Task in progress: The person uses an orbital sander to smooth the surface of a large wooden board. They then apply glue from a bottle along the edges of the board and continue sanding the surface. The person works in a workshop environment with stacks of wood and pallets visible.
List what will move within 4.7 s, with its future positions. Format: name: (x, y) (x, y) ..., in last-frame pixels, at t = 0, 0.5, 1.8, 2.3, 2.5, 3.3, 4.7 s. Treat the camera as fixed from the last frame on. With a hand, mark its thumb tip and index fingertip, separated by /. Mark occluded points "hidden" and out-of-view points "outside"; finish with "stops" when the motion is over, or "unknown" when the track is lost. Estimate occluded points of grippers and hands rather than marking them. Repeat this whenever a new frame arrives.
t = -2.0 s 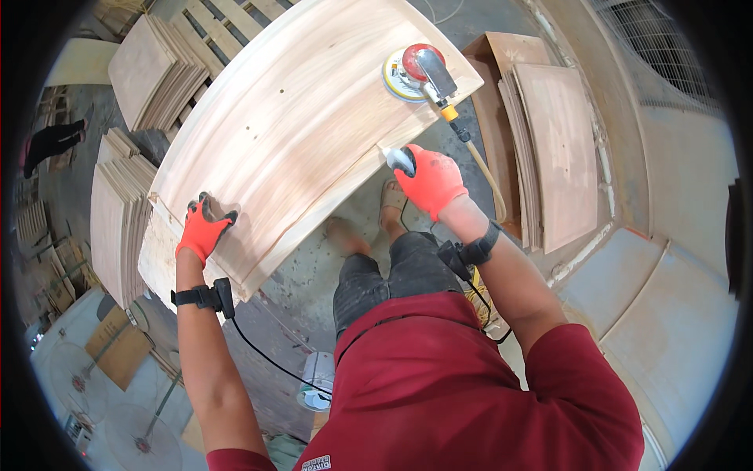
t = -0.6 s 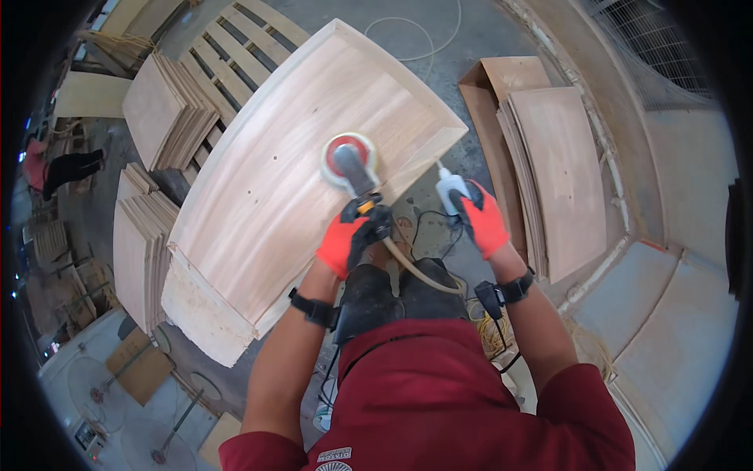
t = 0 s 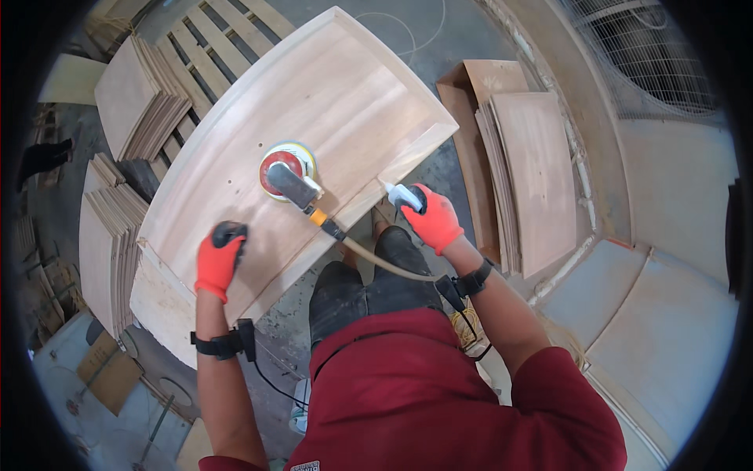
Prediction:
small white glue bottle: (404, 198) (413, 186) (444, 156) (458, 152) (466, 153) (454, 150) (447, 140)
left hand: (240, 236)/(233, 224) (228, 265)/(188, 254) (220, 274)/(189, 263) (219, 271)/(190, 262) (218, 272)/(190, 263) (216, 274)/(187, 263) (229, 270)/(191, 260)
right hand: (402, 209)/(409, 195) (412, 196)/(418, 180) (442, 165)/(448, 154) (457, 159)/(463, 150) (463, 161)/(469, 153) (452, 158)/(459, 149) (446, 149)/(450, 136)

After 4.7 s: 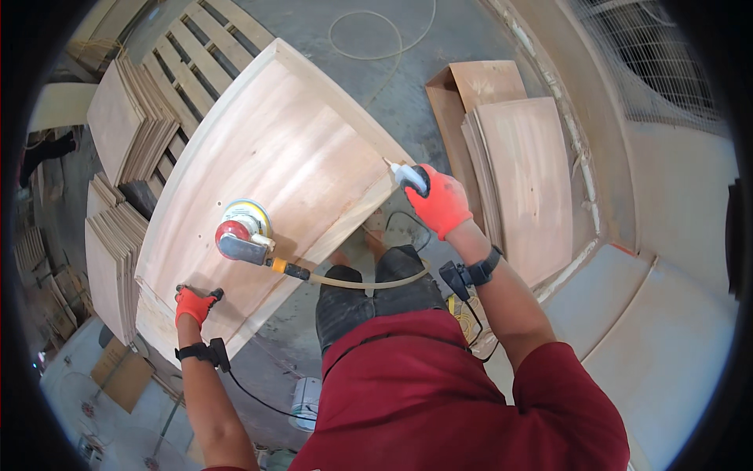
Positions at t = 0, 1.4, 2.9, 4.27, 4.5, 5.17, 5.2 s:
small white glue bottle: (409, 178) (355, 104) (305, 43) (306, 55) (305, 49) (300, 61) (299, 62)
left hand: (217, 297)/(185, 287) (225, 300)/(188, 290) (232, 299)/(186, 289) stops
right hand: (408, 189)/(415, 172) (353, 112)/(368, 104) (302, 47)/(318, 39) (301, 60)/(318, 50) (302, 54)/(319, 46) (297, 66)/(313, 59) (295, 67)/(311, 60)

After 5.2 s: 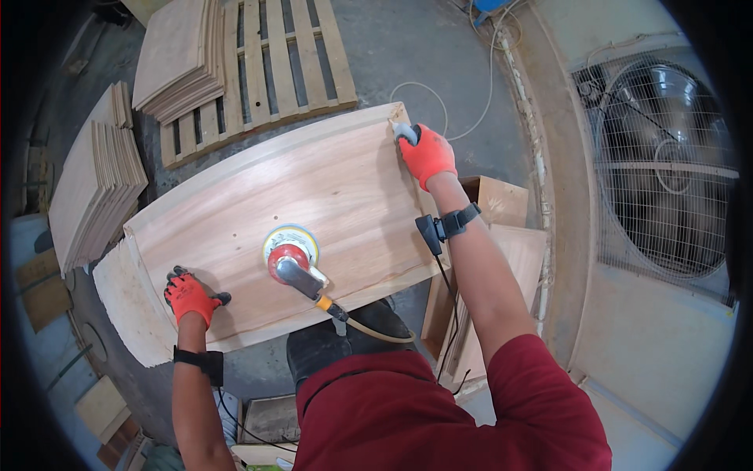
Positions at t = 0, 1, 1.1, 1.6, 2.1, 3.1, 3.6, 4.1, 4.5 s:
small white glue bottle: (406, 134) (376, 142) (371, 144) (334, 154) (298, 163) (224, 190) (194, 207) (174, 217) (156, 226)
left hand: (222, 303)/(176, 268) (228, 298)/(181, 267) (230, 297)/(182, 267) (234, 296)/(183, 266) (235, 296)/(184, 264) (231, 307)/(198, 266) (237, 307)/(210, 271) (229, 298)/(217, 271) (240, 298)/(212, 267)
right hand: (403, 138)/(414, 138) (370, 149)/(385, 146) (366, 150)/(381, 146) (330, 163)/(344, 158) (295, 172)/(309, 164) (221, 202)/(235, 189) (193, 218)/(204, 204) (173, 227)/(181, 213) (157, 237)/(163, 221)

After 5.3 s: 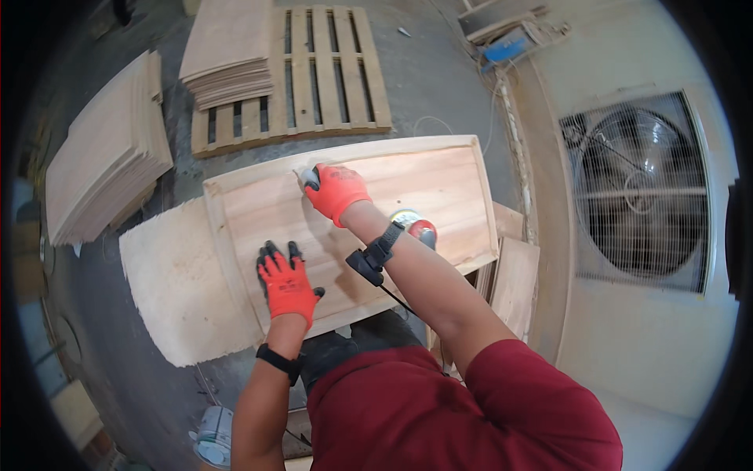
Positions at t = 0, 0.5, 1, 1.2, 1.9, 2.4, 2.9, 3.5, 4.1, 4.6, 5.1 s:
small white glue bottle: (309, 179) (463, 194) (455, 207) (461, 209) (372, 254) (372, 246) (351, 261) (290, 339) (285, 343) (344, 340) (366, 389)
left hand: (321, 292)/(290, 246) (313, 293)/(280, 243) (308, 296)/(275, 242) (307, 295)/(275, 242) (301, 291)/(276, 251) (200, 339)/(171, 323) (210, 347)/(179, 328) (214, 345)/(182, 326) (211, 345)/(179, 324) (204, 344)/(171, 317) (318, 382)/(314, 358)
right hand: (310, 186)/(322, 179) (455, 198)/(455, 195) (447, 214)/(451, 211) (452, 215)/(453, 210) (369, 256)/(370, 253) (369, 244)/(381, 236) (357, 258)/(352, 252) (299, 337)/(301, 320) (293, 342)/(295, 327) (337, 338)/(334, 319) (363, 384)/(366, 358)

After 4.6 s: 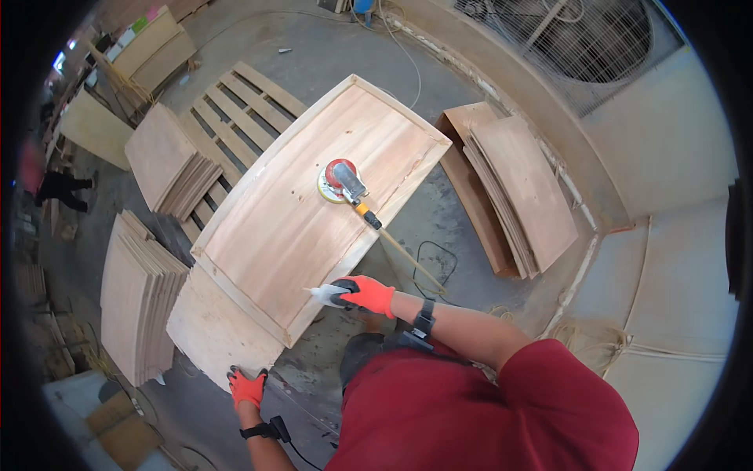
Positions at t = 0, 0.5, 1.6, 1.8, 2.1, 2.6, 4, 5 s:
red and silver orbital sander: (342, 180) (342, 180) (344, 176) (343, 176) (338, 180) (361, 198) (291, 316) (327, 260)
small white glue bottle: (331, 294) (373, 328) (234, 340) (233, 347) stops
left hand: (263, 374)/(232, 368) (349, 349)/(338, 331) (245, 342)/(241, 343) (244, 353)/(247, 360) (268, 362)/(278, 367) (280, 344)/(293, 347) (276, 337)/(308, 330) (273, 337)/(304, 334)
right hand: (338, 299)/(330, 287) (385, 329)/(375, 304) (362, 202)/(361, 173) (354, 187)/(354, 146) (337, 189)/(336, 154) (372, 184)/(361, 174) (306, 324)/(286, 296) (337, 272)/(327, 238)

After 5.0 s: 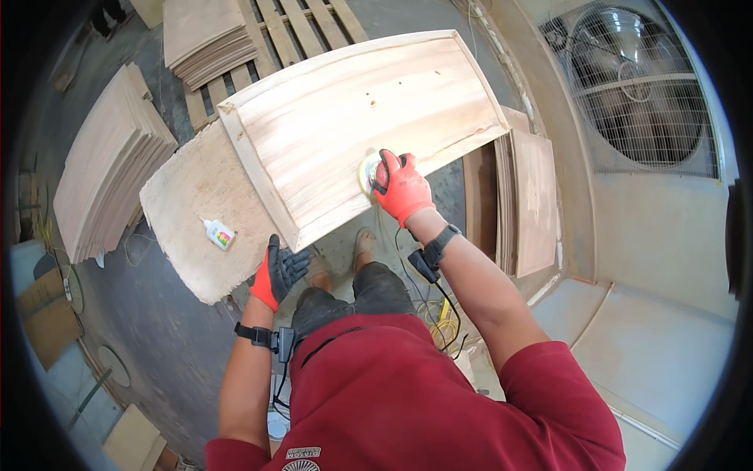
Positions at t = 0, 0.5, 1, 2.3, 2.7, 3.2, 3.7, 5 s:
red and silver orbital sander: (381, 173) (446, 144) (477, 120) (504, 124) (494, 121) (476, 70) (453, 35) (329, 107)
left hand: (273, 236)/(300, 246) (267, 243)/(284, 246) (260, 242)/(272, 246) (247, 244)/(260, 248) (255, 243)/(274, 246) (259, 251)/(275, 253) (257, 259)/(269, 260) (278, 245)/(295, 242)
right hand: (379, 191)/(387, 153) (442, 157)/(451, 128) (475, 131)/(484, 107) (500, 127)/(511, 116) (492, 125)/(508, 111) (474, 74)/(485, 61) (452, 39)/(459, 28) (336, 115)/(321, 88)

